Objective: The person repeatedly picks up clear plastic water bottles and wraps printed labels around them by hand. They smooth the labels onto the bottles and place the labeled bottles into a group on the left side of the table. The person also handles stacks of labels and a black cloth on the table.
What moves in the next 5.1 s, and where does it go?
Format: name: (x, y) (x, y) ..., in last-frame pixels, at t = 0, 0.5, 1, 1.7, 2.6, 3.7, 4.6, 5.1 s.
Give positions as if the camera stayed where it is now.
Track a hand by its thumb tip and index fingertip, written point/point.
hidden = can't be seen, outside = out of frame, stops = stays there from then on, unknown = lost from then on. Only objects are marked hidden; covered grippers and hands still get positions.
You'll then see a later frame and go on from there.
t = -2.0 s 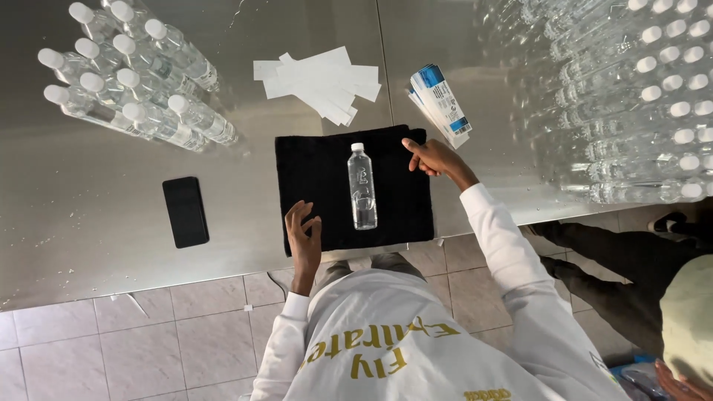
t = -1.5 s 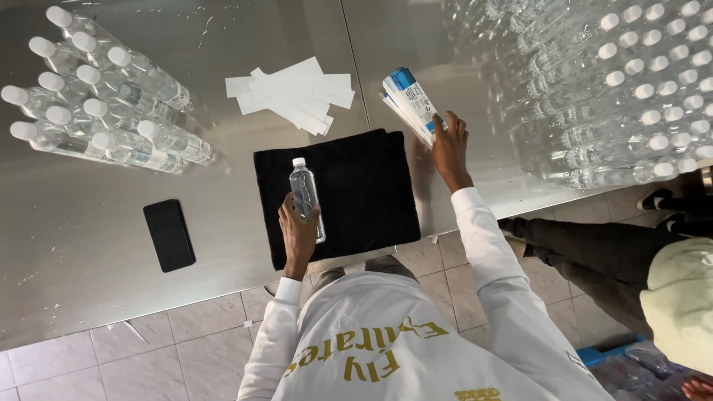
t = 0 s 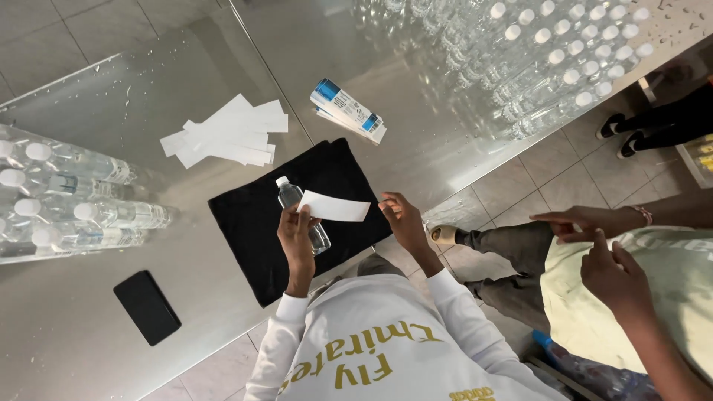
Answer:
blue and white printed label: (334, 207) (343, 224) (346, 240) (337, 227) (329, 229) (422, 168) (273, 210) (303, 225)
left hand: (305, 204)/(305, 202) (318, 219)/(318, 214) (336, 231)/(338, 227) (315, 225)/(319, 222) (303, 222)/(303, 214) (171, 149)/(174, 148) (268, 228)/(263, 218) (289, 233)/(290, 233)
right hand: (384, 207)/(383, 194) (389, 220)/(398, 203) (335, 244)/(341, 222) (357, 223)/(357, 217) (350, 212)/(347, 211) (453, 176)/(450, 172) (319, 230)/(314, 238) (327, 217)/(331, 215)

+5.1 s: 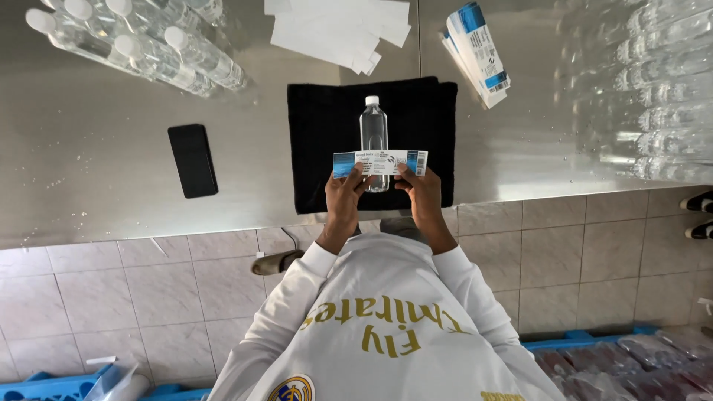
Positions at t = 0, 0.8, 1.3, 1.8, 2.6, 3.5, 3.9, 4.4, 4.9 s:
clear plastic water bottle: (374, 145) (374, 145) (374, 145) (374, 147) (327, 167) (346, 172) (361, 164) (312, 180) (207, 94)
blue and white printed label: (380, 163) (375, 175) (375, 175) (375, 173) (362, 170) (312, 164) (325, 160) (302, 180) (218, 104)
left hand: (361, 163)/(359, 162) (357, 173)/(354, 177) (358, 175)/(353, 179) (362, 173)/(357, 177) (321, 142)/(308, 140) (382, 179)/(340, 137) (345, 178)/(320, 155) (326, 183)/(305, 155) (240, 89)/(189, 92)
right hand: (400, 163)/(401, 162) (392, 174)/(394, 173) (391, 176)/(393, 174) (383, 178)/(394, 173) (378, 185)/(409, 149) (342, 184)/(365, 149) (342, 177)/(372, 136) (308, 200)/(297, 154) (382, 162)/(385, 138)

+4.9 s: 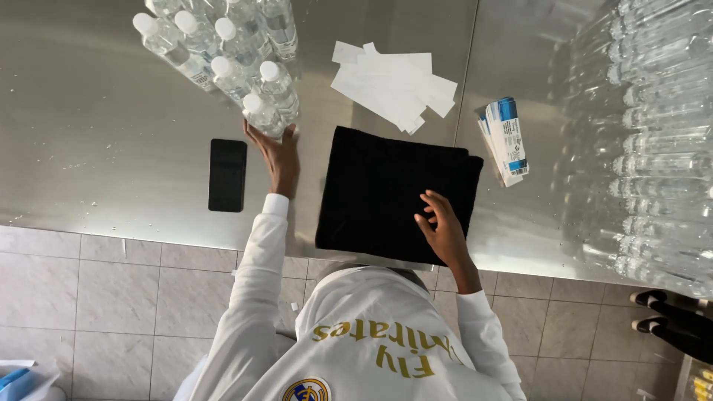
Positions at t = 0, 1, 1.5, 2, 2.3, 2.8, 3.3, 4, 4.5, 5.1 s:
clear plastic water bottle: (265, 118) (235, 87) stops
blue and white printed label: (271, 128) (239, 92) stops
clear plastic water bottle: hidden hidden hidden (620, 202) (515, 228) (410, 196) (366, 188) (377, 187) (404, 201) (405, 195)
blue and white printed label: (511, 136) (528, 133) (558, 193) (465, 195) (433, 196) (367, 212) (326, 214) (341, 208) (377, 215) (417, 222)
left hand: (295, 120)/(246, 110) (395, 158)/(366, 136) (511, 194)/(508, 189) (419, 196)/(418, 195) (396, 194)/(396, 195) (344, 208)/(348, 207) (320, 204)/(324, 202) (336, 197)/(342, 198) (371, 205)/(372, 203) (399, 197)/(401, 195)
right hand: (415, 216)/(421, 195) (522, 184)/(520, 175) (612, 205)/(629, 197) (614, 190)/(635, 206) (504, 239)/(518, 242) (436, 204)/(437, 204) (356, 180)/(386, 163) (381, 195)/(400, 179) (395, 203)/(424, 183) (416, 208)/(425, 190)

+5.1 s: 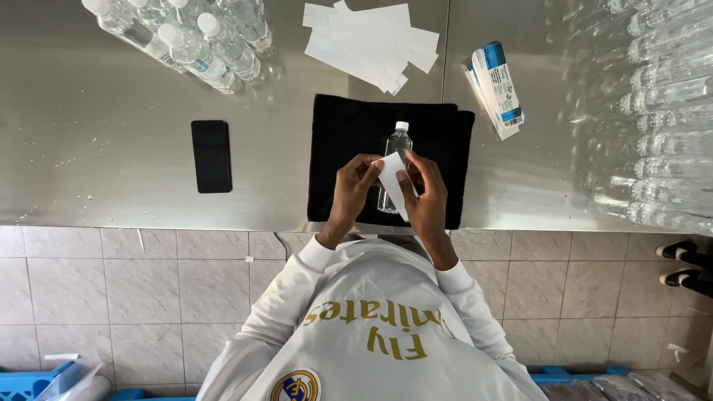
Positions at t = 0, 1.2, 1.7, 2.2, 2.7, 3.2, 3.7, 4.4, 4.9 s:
blue and white printed label: (394, 183) (376, 196) (357, 197) (352, 186) (346, 186) (351, 179) (347, 184) (364, 172) (420, 178)
left hand: (382, 161)/(385, 160) (336, 178)/(338, 171) (254, 182)/(239, 183) (338, 178)/(337, 170) (263, 163)/(242, 161) (349, 168)/(355, 167) (336, 167)/(338, 172) (368, 163)/(361, 142) (413, 170)/(424, 162)
right hand: (401, 171)/(407, 151) (374, 178)/(374, 177) (356, 184)/(356, 182) (352, 172)/(354, 171) (347, 172)/(347, 170) (349, 162)/(350, 162) (358, 165)/(359, 164) (387, 167)/(387, 162) (419, 173)/(415, 170)

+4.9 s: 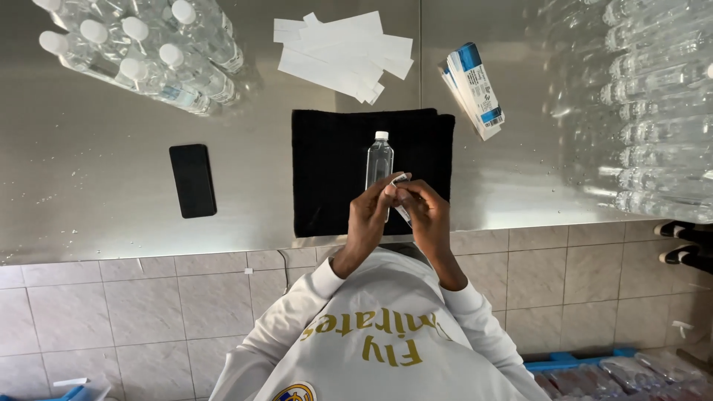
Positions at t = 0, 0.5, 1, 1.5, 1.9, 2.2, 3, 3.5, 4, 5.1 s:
blue and white printed label: (399, 195) (453, 137) (497, 154) (382, 169) (386, 179) (370, 185) (355, 182) (377, 207) stops
white label backing strip: hidden (371, 117) (327, 78) stops
left hand: (390, 188)/(402, 178) (340, 98)/(351, 101) (308, 88)/(298, 76) (217, 165)/(204, 163) (200, 171)/(198, 174) (293, 204)/(290, 194) (336, 190)/(330, 176) (360, 208)/(353, 194) (359, 203)/(354, 209) (359, 205)/(354, 207)
right hand: (397, 190)/(393, 187) (491, 156)/(486, 152) (514, 158)/(510, 154) (415, 169)/(412, 165) (409, 182)/(406, 179) (389, 189)/(390, 185) (414, 209)/(407, 211) (397, 206)/(398, 204) (395, 209)/(396, 208) (390, 206)/(391, 205)

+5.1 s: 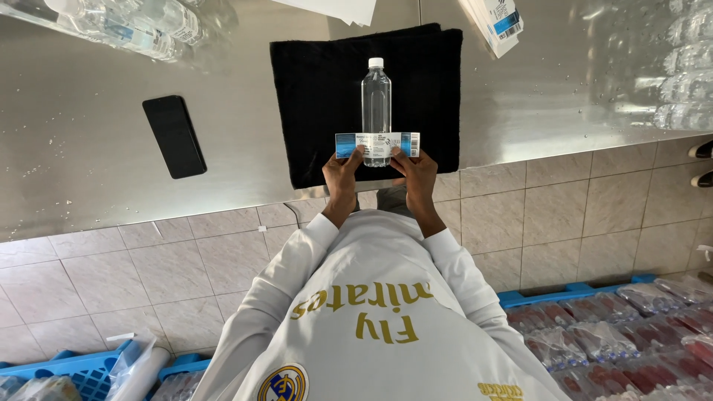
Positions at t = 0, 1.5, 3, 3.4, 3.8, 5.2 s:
clear plastic water bottle: (377, 115) (334, 133) (356, 183) (326, 196) (245, 124) (188, 19)
blue and white printed label: (378, 145) (347, 162) (310, 168) (287, 169) (237, 131) (211, 23)
blue and white printed label: hidden hidden outside outside outside (558, 52)
left hand: (362, 148)/(357, 151) (350, 109)/(325, 104) (358, 154)/(342, 130) (354, 155)/(337, 135) (284, 114)/(250, 96) (492, 88)/(496, 76)
right hand: (395, 146)/(397, 145) (359, 155)/(372, 115) (353, 186)/(363, 148) (348, 202)/(339, 157) (312, 173)/(299, 133) (552, 67)/(550, 49)

